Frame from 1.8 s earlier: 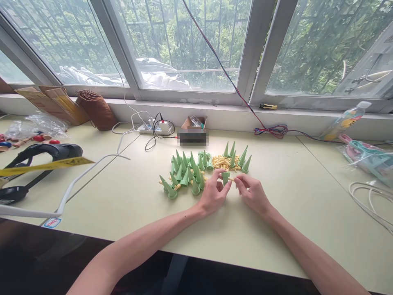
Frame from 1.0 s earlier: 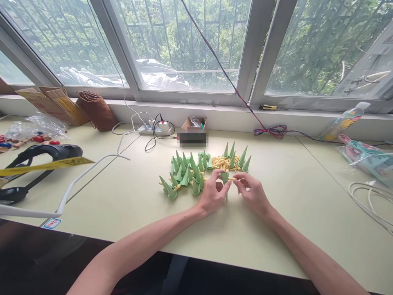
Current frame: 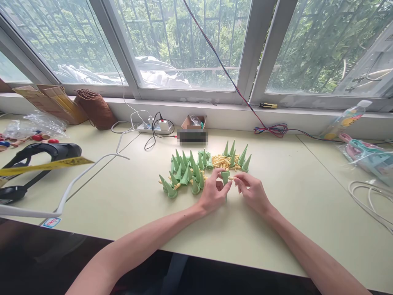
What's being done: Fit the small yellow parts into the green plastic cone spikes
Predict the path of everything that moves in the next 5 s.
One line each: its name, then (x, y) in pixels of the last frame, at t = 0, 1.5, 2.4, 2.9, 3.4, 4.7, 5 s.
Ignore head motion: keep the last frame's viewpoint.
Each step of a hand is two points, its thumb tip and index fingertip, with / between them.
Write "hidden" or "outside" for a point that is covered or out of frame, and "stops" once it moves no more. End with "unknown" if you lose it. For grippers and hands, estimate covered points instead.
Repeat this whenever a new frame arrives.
right hand: (235, 178)/(234, 181) (235, 178)/(234, 184) (235, 177)/(237, 188) (234, 179)/(235, 185) (235, 179)/(234, 183) (233, 180)/(233, 182) (234, 179)/(235, 186)

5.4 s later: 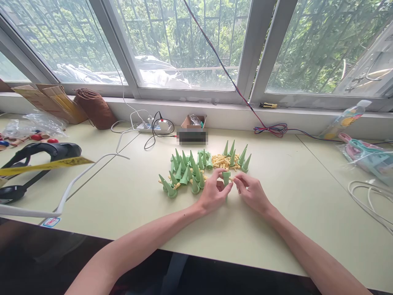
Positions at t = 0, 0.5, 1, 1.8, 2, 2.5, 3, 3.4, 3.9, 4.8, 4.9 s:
green plastic cone spike: (226, 180) (227, 181) (227, 182) (228, 181) (228, 181) (228, 181) (230, 187) (233, 180) (235, 177) stops
left hand: (233, 184)/(229, 174) (234, 184)/(229, 174) (235, 186)/(230, 175) (235, 186)/(230, 175) (235, 186)/(230, 175) (235, 186)/(230, 176) (232, 179)/(229, 179) (226, 174)/(224, 180) (229, 177)/(226, 181) (232, 180)/(229, 176) (232, 181)/(230, 179)
right hand: (234, 179)/(235, 185) (236, 178)/(239, 189) (237, 177)/(241, 190) (236, 177)/(241, 190) (236, 177)/(240, 190) (236, 177)/(242, 191) (238, 175)/(242, 190) (232, 183)/(234, 180) (237, 179)/(238, 176) stops

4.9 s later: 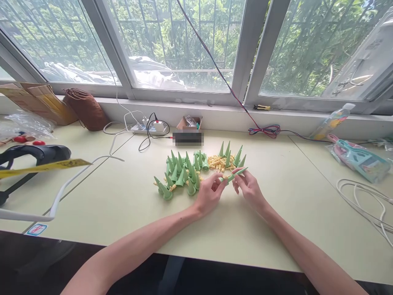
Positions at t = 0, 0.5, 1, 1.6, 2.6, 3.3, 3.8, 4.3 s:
green plastic cone spike: (233, 176) (233, 176) (234, 175) (223, 182) (215, 177) (210, 181) stops
small yellow plastic part: (230, 178) (229, 181) (231, 178) (220, 182) (210, 176) (204, 180) stops
left hand: (227, 182)/(226, 180) (229, 185)/(228, 185) (228, 189)/(229, 185) (237, 209)/(231, 218) (237, 207)/(228, 216) (238, 207)/(228, 214) (237, 207)/(227, 214) (231, 203)/(240, 203)
right hand: (234, 174)/(234, 175) (234, 174)/(232, 175) (236, 173)/(235, 175) (227, 180)/(229, 185) (215, 180)/(219, 182) (213, 181)/(212, 185) (215, 179)/(213, 180) (213, 170)/(209, 167)

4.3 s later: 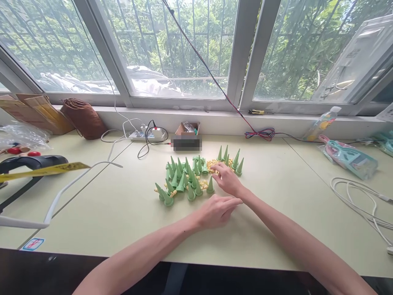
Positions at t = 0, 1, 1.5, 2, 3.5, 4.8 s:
green plastic cone spike: (205, 168) (212, 170) (221, 172) (223, 174) (229, 186) (232, 187)
left hand: (232, 206)/(241, 206) (231, 208)/(237, 212) (231, 198)/(234, 197) unknown
right hand: (213, 174)/(209, 171) (217, 177)/(215, 175) (223, 180)/(226, 178) (226, 181)/(229, 179) (228, 178)/(223, 174) (218, 189)/(209, 182)

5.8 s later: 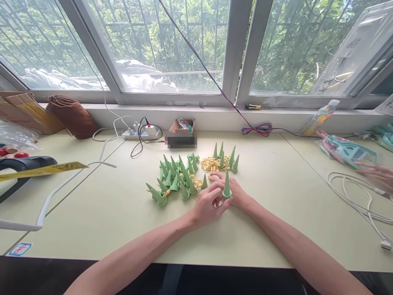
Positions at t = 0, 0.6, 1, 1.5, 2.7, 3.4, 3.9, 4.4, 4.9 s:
green plastic cone spike: (227, 186) (225, 185) (225, 183) (223, 182) (220, 178) (222, 181) (220, 183) (217, 181) (216, 180)
left hand: (229, 199)/(220, 205) (228, 198)/(219, 204) (227, 197)/(218, 202) (226, 196)/(221, 188) (224, 188)/(220, 176) (228, 192)/(225, 183) (226, 189)/(224, 187) (225, 187)/(224, 185) (224, 186)/(223, 184)
right hand: (214, 191)/(211, 187) (217, 187)/(218, 186) (216, 187)/(217, 189) (221, 180)/(219, 182) (230, 178)/(230, 180) (229, 178)/(230, 180) (226, 180)/(229, 182) stops

